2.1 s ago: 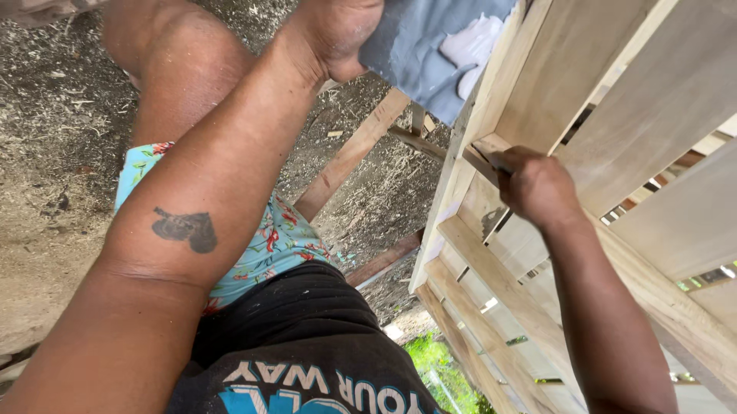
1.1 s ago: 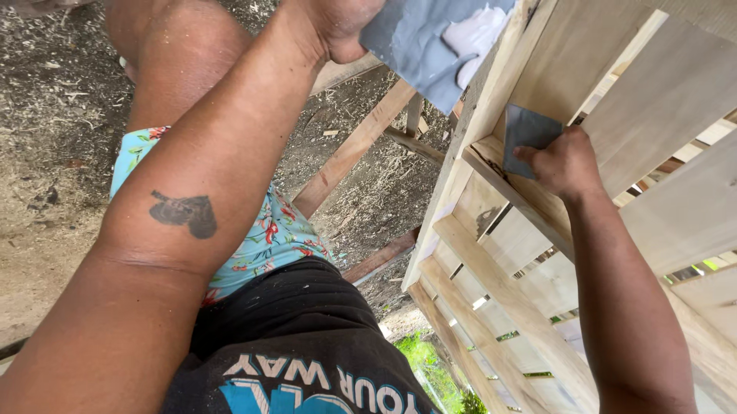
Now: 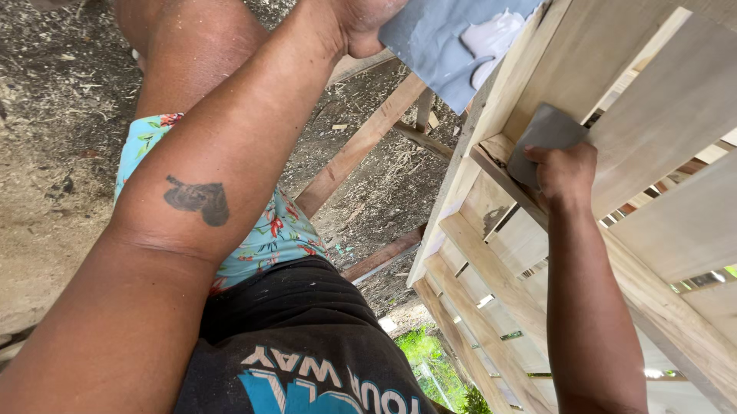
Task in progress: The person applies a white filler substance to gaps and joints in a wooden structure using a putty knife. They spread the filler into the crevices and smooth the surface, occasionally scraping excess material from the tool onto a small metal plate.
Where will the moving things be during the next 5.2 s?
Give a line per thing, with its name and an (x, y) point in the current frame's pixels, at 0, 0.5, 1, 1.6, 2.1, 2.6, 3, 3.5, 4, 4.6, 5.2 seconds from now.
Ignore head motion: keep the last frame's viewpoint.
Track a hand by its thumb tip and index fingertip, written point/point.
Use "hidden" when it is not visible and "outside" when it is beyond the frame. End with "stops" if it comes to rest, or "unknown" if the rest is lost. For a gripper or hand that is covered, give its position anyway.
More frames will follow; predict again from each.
small metal putty scraper: (545, 144) (543, 151) (515, 176) (554, 148) (550, 146) (548, 148) (542, 145) (545, 147) (535, 135) (546, 142) (563, 121)
right hand: (526, 145)/(538, 161) (530, 165)/(546, 163) (523, 168)/(513, 145) (540, 153)/(553, 154) (536, 137)/(540, 134) (534, 150)/(549, 139) (524, 146)/(538, 160) (533, 152)/(548, 144) (519, 136)/(530, 132) (532, 151)/(546, 146) (545, 133)/(550, 126)

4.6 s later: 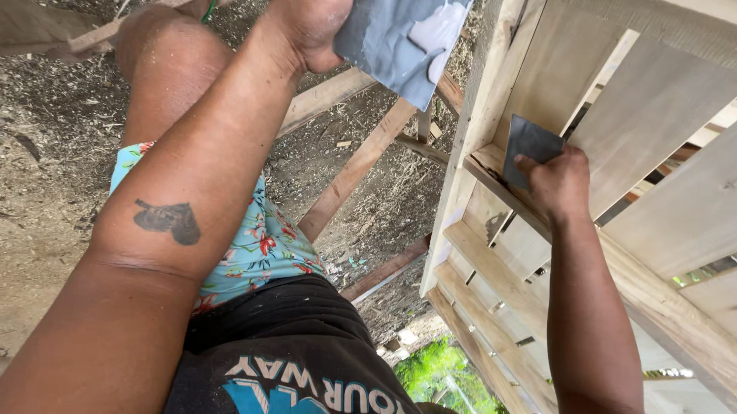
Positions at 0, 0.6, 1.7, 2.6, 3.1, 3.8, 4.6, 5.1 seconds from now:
large rectangular metal plate: hidden hidden (398, 39) (396, 39) (390, 25) (399, 23) (396, 61) (412, 46)
small metal putty scraper: (531, 149) (541, 130) (486, 208) (488, 233) (417, 227) (378, 233) (388, 229) (453, 200)
right hand: (518, 159)/(532, 153) (525, 142)/(529, 135) (486, 181)/(505, 180) (499, 197)/(506, 156) (427, 192)/(436, 165) (382, 231)/(383, 220) (398, 222)/(393, 201) (483, 182)/(482, 183)

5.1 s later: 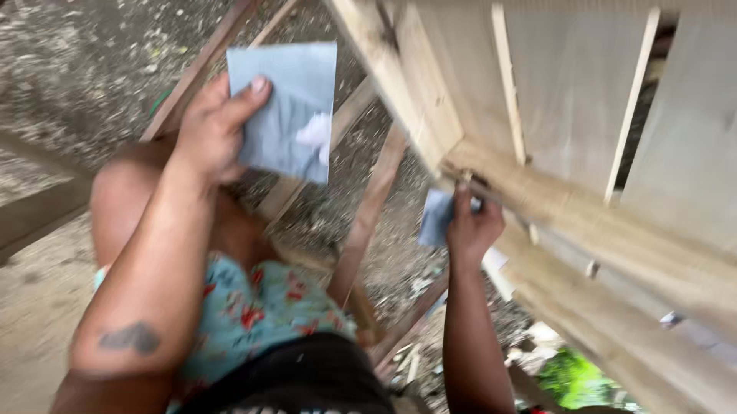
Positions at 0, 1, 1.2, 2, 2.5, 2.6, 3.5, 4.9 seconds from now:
large rectangular metal plate: (283, 110) (558, 380) (583, 371) (478, 399) (462, 401) (452, 413) (477, 379) (585, 392)
small metal putty scraper: (440, 217) (528, 377) (479, 355) (477, 192) (467, 185) (473, 179) (450, 229) outside
left hand: (262, 84)/(278, 74) (577, 398)/(570, 339) (609, 406)/(587, 339) outside/(508, 397) outside/(472, 402) outside/(468, 409) outside/(500, 364) outside/(596, 358)
right hand: (465, 188)/(469, 188) (518, 375)/(537, 386) (475, 349)/(487, 354) (469, 195)/(486, 184) (464, 192)/(466, 181) (470, 188)/(475, 172) (447, 222)/(464, 216) outside

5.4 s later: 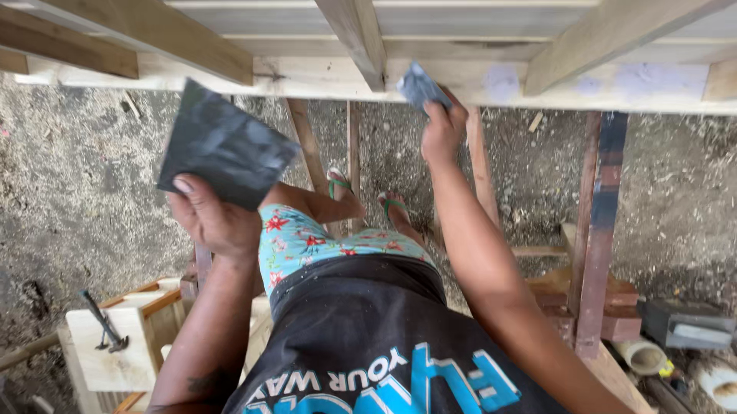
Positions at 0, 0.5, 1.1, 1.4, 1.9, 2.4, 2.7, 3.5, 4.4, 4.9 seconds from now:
large rectangular metal plate: (226, 147) (207, 206) (223, 196) (213, 214) (215, 213) (226, 220) (276, 213) (354, 223) (453, 405) outside
small metal putty scraper: (421, 89) (388, 80) (411, 76) (386, 76) (400, 72) (450, 117) (457, 134) (433, 231) outside outside
left hand: (181, 179)/(188, 143) (164, 225)/(175, 203) (182, 214)/(191, 191) (173, 236)/(182, 214) (172, 236)/(172, 206) (186, 242)/(197, 221) (264, 224)/(249, 208) (340, 216)/(342, 221) (432, 404)/(446, 379) outside
right hand: (429, 103)/(424, 86) (391, 92)/(388, 72) (419, 94)/(414, 94) (384, 99)/(383, 76) (408, 91)/(401, 79) (453, 117)/(452, 108) (461, 132)/(461, 124) (435, 232)/(433, 237) outside outside

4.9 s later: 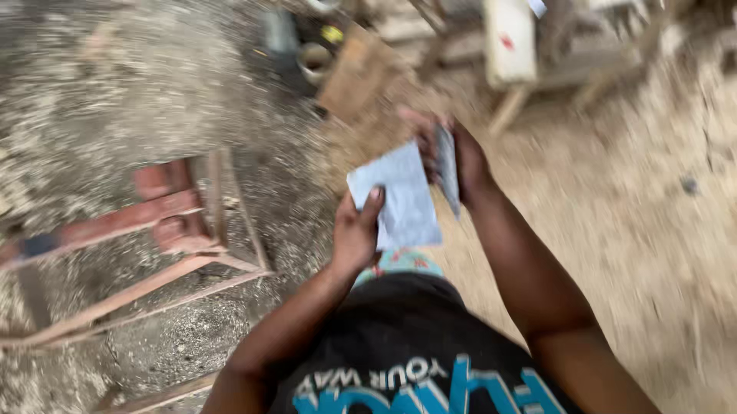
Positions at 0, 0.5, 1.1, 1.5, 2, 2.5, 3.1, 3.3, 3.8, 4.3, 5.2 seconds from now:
large rectangular metal plate: (396, 198) (509, 43) outside outside hidden hidden outside outside outside outside outside
small metal putty scraper: (447, 168) (563, 176) outside outside outside outside outside outside outside outside outside
left hand: (372, 190)/(372, 169) (495, 21)/(513, 32) outside outside outside outside outside outside outside outside outside
right hand: (457, 119)/(408, 119) (578, 142)/(558, 148) outside outside outside outside outside outside outside outside outside

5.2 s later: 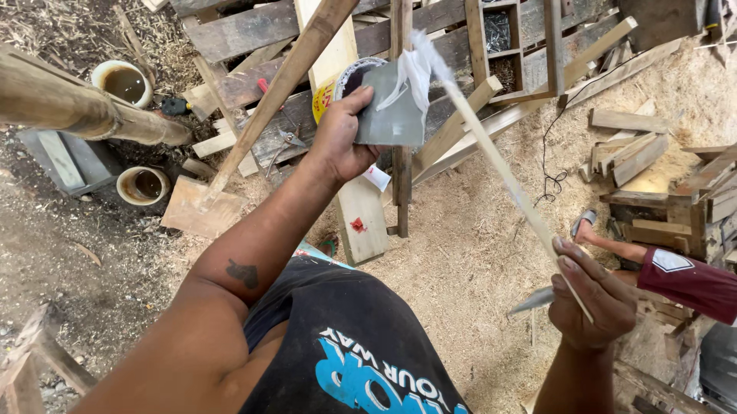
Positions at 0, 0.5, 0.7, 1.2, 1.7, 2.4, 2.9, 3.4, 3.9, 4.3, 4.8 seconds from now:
large rectangular metal plate: (391, 103) (317, 144) (266, 187) (263, 288) (255, 317) (324, 297) (327, 394) outside outside outside outside
small metal putty scraper: (533, 301) (451, 198) (437, 204) (376, 249) (366, 247) (421, 299) outside outside outside outside outside
long wooden stirring stick: (500, 170) (407, 136) (407, 129) stops
left hand: (365, 87)/(387, 81) (292, 139)/(304, 127) (237, 196)/(249, 182) (240, 305)/(241, 288) (231, 337)/(231, 316) (319, 319)/(291, 297) (330, 413)/outside outside outside outside outside
right hand: (559, 267)/(563, 256) (448, 139)/(448, 133) (432, 151)/(428, 162) (378, 243)/(376, 234) (364, 236)/(363, 228) (427, 305)/(426, 299) outside outside outside outside outside

